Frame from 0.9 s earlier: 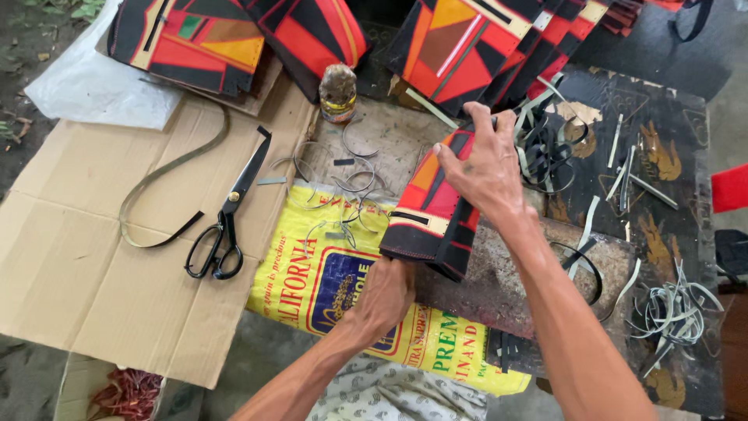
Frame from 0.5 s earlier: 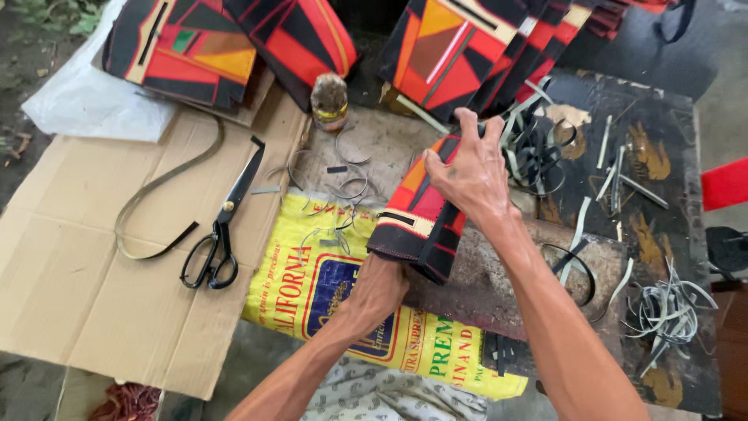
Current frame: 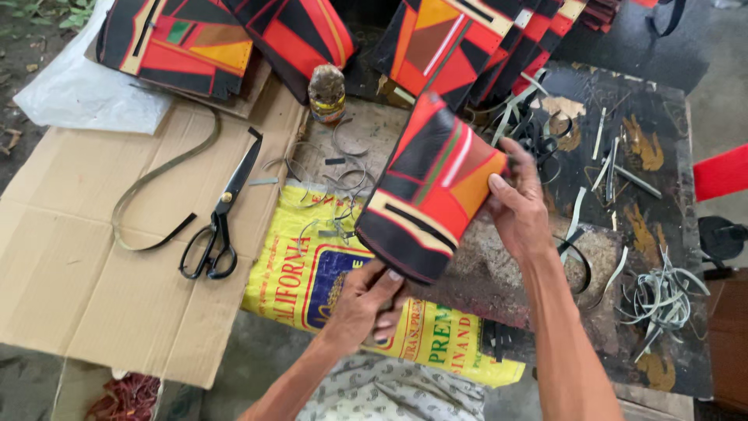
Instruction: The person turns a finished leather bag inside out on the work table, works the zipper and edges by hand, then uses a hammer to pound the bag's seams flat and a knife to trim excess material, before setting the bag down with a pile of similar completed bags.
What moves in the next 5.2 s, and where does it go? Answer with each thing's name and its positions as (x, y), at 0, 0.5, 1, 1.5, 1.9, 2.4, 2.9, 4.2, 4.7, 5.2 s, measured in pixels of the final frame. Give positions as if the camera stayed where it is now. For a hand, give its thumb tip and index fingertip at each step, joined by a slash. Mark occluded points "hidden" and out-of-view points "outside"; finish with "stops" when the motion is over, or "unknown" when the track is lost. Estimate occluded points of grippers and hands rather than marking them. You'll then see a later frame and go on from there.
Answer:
red and black patchwork leather bag: (430, 187) (412, 206) (418, 212) (417, 219) (417, 216) (414, 218) (420, 216) (420, 207) (425, 213) (481, 220)
hammer with wooden handle: (383, 281) hidden hidden hidden (367, 304) (362, 304) (371, 307) hidden (376, 301) (259, 250)
left hand: (397, 274)/(400, 288) (400, 281)/(406, 267) (394, 279)/(399, 272) (387, 281)/(389, 276) (371, 302)/(370, 271) (350, 329)/(351, 296) (344, 350)/(343, 314) (403, 278)/(401, 265) (364, 344)/(360, 307) (250, 298)/(237, 272)
right hand: (495, 178)/(502, 141) (406, 195)/(466, 114) (420, 206)/(445, 118) (404, 206)/(461, 123) (413, 207)/(465, 130) (410, 206)/(458, 127) (416, 206)/(464, 123) (414, 193)/(459, 112) (423, 196)/(472, 117) (513, 204)/(542, 143)

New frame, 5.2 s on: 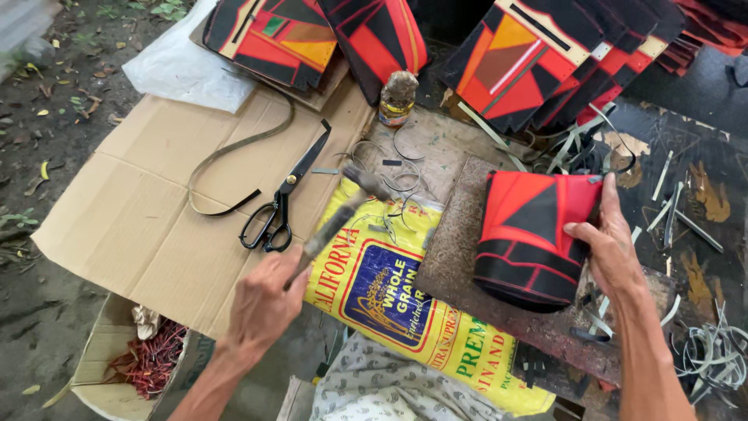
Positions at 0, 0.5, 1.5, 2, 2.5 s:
red and black patchwork leather bag: (535, 239) (527, 228) (554, 235) (552, 238) (555, 233)
hammer with wooden handle: (333, 226) (429, 204) (442, 187) stops
left hand: (306, 272)/(299, 247) (407, 258)/(403, 244) (526, 158)/(501, 153) (437, 205)/(444, 202) (371, 211)/(372, 209)
right hand: (570, 228)/(608, 173) (618, 289)/(622, 290) (548, 305)/(560, 279) (587, 285)/(584, 260) (603, 285)/(591, 260)

